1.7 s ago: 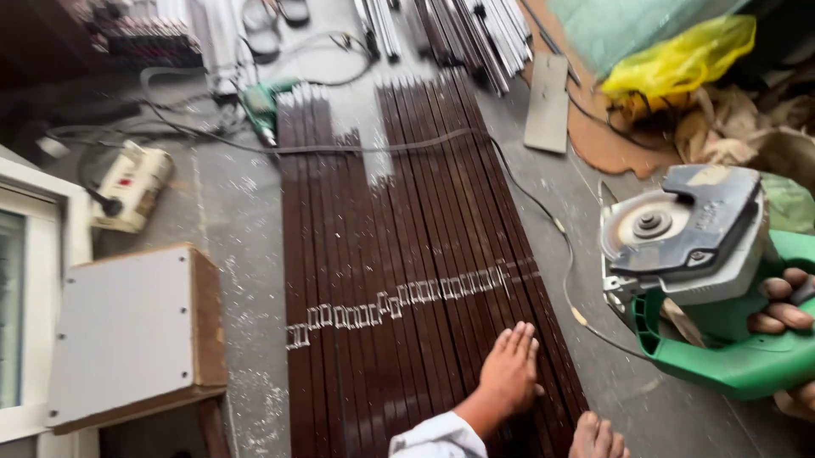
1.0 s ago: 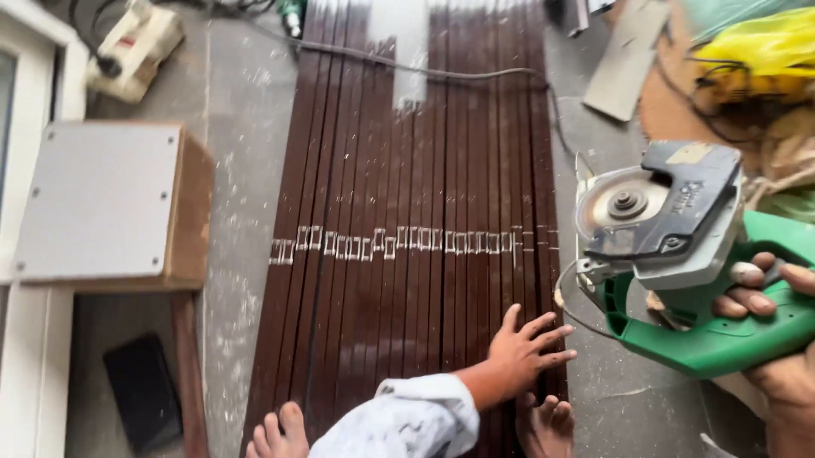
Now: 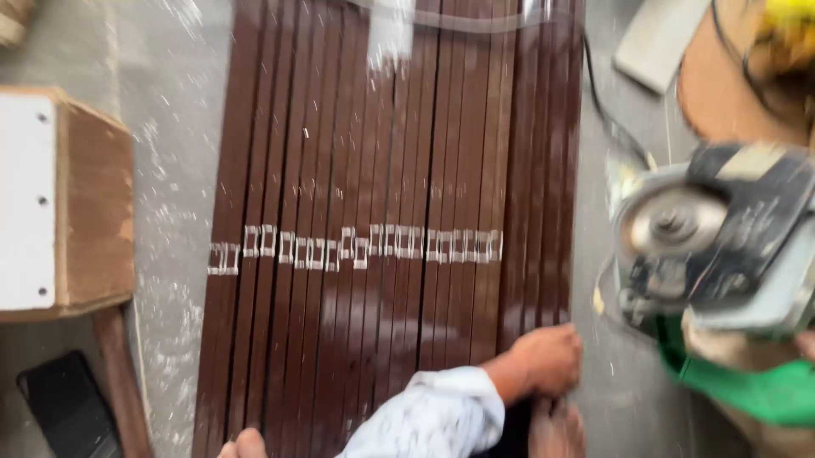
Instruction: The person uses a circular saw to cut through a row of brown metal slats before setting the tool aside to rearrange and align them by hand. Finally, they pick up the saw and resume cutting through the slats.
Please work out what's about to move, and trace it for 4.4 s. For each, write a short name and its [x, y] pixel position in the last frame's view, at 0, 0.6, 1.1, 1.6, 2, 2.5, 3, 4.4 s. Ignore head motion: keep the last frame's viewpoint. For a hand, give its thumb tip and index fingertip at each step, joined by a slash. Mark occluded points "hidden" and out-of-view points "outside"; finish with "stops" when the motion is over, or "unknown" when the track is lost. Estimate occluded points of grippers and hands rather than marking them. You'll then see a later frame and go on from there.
green circular saw: [728, 267] outside [799, 330] [764, 296] [768, 332] [723, 268] [631, 237] [537, 235]
bunch of brown metal slats: [537, 242] [529, 258] [516, 251] [512, 249] [508, 250] [503, 258] [503, 269] [448, 237]
left hand: [561, 395]/[551, 386] [575, 399]/[556, 382] [569, 395]/[551, 381] [545, 394]/[538, 387] [545, 393]/[537, 382] [531, 406]/[531, 395] [533, 413]/[529, 403] [575, 309]/[562, 301]
right hand: [572, 386]/[580, 377] [542, 413]/[562, 405] [562, 396]/[569, 403] [567, 390]/[572, 388] [551, 420]/[552, 406] [499, 410]/[515, 397] [652, 299]/[640, 284] [561, 273]/[563, 261]

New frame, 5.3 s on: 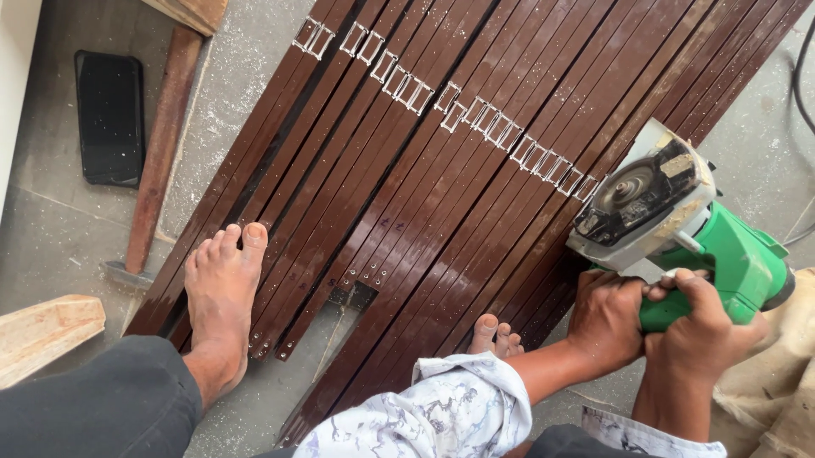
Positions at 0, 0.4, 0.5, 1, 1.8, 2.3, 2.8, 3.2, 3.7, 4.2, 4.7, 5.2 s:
green circular saw: [681, 223] [681, 217] [682, 215] [681, 217] [687, 223] [686, 228] [680, 231] [683, 231] [686, 234] [683, 234] [682, 234] [692, 240]
left hand: [655, 319]/[644, 306] [659, 317]/[649, 304] [659, 317]/[649, 302] [657, 318]/[645, 306] [666, 328]/[657, 312] [665, 329]/[651, 316] [657, 331]/[646, 315] [659, 330]/[645, 318] [668, 341]/[656, 324] [669, 342]/[652, 326] [665, 337]/[649, 325] [674, 344]/[664, 329]
right hand: [690, 277]/[698, 268] [692, 273]/[706, 263] [694, 271]/[709, 259] [690, 275]/[699, 267] [701, 280]/[730, 264] [697, 287]/[709, 279] [686, 289]/[691, 282] [688, 290]/[695, 279] [702, 297]/[706, 297] [695, 296]/[710, 282] [691, 295]/[706, 288] [709, 300]/[720, 293]

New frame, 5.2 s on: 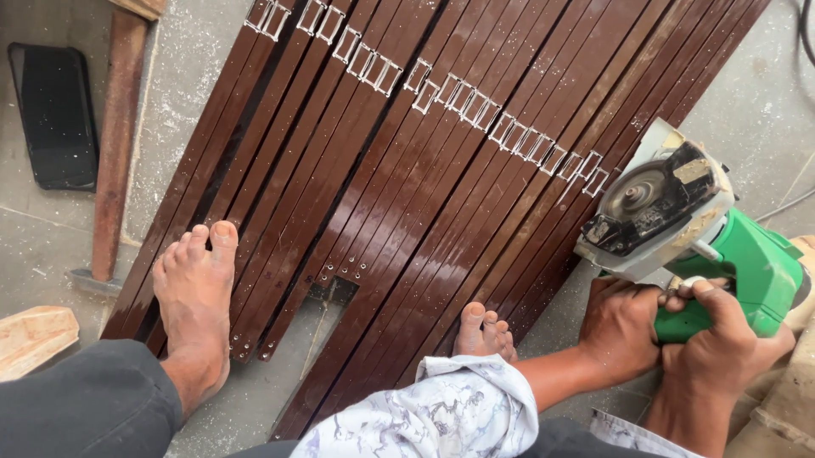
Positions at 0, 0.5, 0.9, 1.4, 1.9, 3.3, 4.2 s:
green circular saw: [690, 221] [693, 218] [692, 218] [696, 228] [703, 229] [712, 236] [709, 237]
left hand: [670, 328]/[660, 312] [672, 326]/[657, 308] [674, 329]/[655, 313] [675, 337]/[663, 319] [681, 339]/[674, 318] [683, 347]/[676, 323] [687, 349]/[668, 327]
right hand: [706, 284]/[718, 277] [707, 280]/[723, 267] [703, 283]/[712, 273] [713, 292]/[739, 273] [726, 292]/[750, 277] [725, 301]/[742, 290] [720, 302]/[725, 297]

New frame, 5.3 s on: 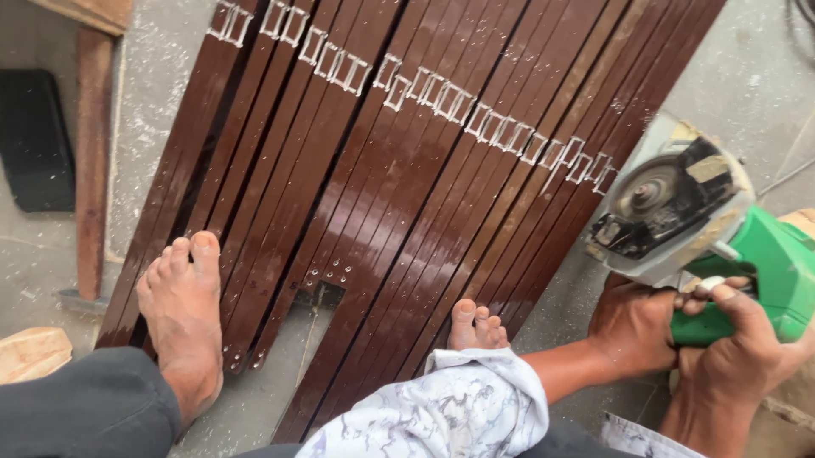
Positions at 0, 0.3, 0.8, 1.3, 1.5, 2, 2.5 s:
right hand: [722, 289]/[735, 283] [724, 287]/[739, 273] [716, 286]/[729, 283] [717, 288]/[724, 285] [718, 287]/[726, 284] [717, 288]/[722, 284] [714, 285]/[718, 284]

